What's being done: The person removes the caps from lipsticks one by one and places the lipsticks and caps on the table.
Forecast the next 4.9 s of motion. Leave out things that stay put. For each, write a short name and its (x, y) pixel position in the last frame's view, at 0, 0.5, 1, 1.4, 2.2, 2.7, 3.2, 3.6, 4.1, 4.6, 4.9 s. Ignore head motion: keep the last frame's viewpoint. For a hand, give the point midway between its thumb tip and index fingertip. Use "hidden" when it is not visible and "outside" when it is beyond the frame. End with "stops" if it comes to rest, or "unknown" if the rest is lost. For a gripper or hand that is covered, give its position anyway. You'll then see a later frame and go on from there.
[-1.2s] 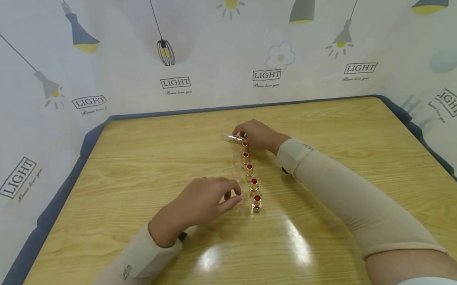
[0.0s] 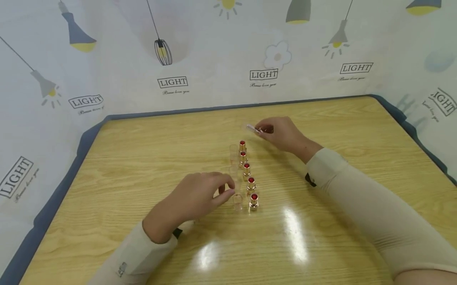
gold lipstick with red tip: (256, 131) (254, 142) (244, 179) (245, 188) (246, 189) (249, 187) (258, 180) (262, 179) (261, 177) (265, 195) (262, 203)
clear plastic lipstick cap: (249, 127) (246, 137) (236, 175) (235, 185) (236, 187) (232, 186) (230, 177) (231, 176) (231, 177) (239, 194) (240, 205)
left hand: (234, 190) (229, 175) (236, 170) (241, 186) (242, 188) (240, 185) (234, 178) (235, 177) (232, 179) (239, 193) (238, 203)
right hand: (256, 133) (258, 146) (250, 181) (250, 189) (252, 190) (255, 187) (262, 179) (262, 178) (261, 181) (264, 197) (263, 205)

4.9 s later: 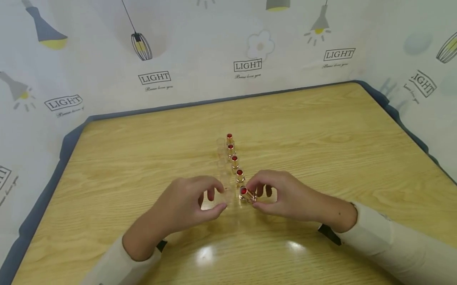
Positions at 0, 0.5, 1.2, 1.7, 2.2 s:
gold lipstick with red tip: (248, 196) (249, 196) (249, 209) stops
clear plastic lipstick cap: (226, 199) (231, 212) stops
left hand: (224, 197) (230, 210) stops
right hand: (249, 197) (249, 197) (248, 208) stops

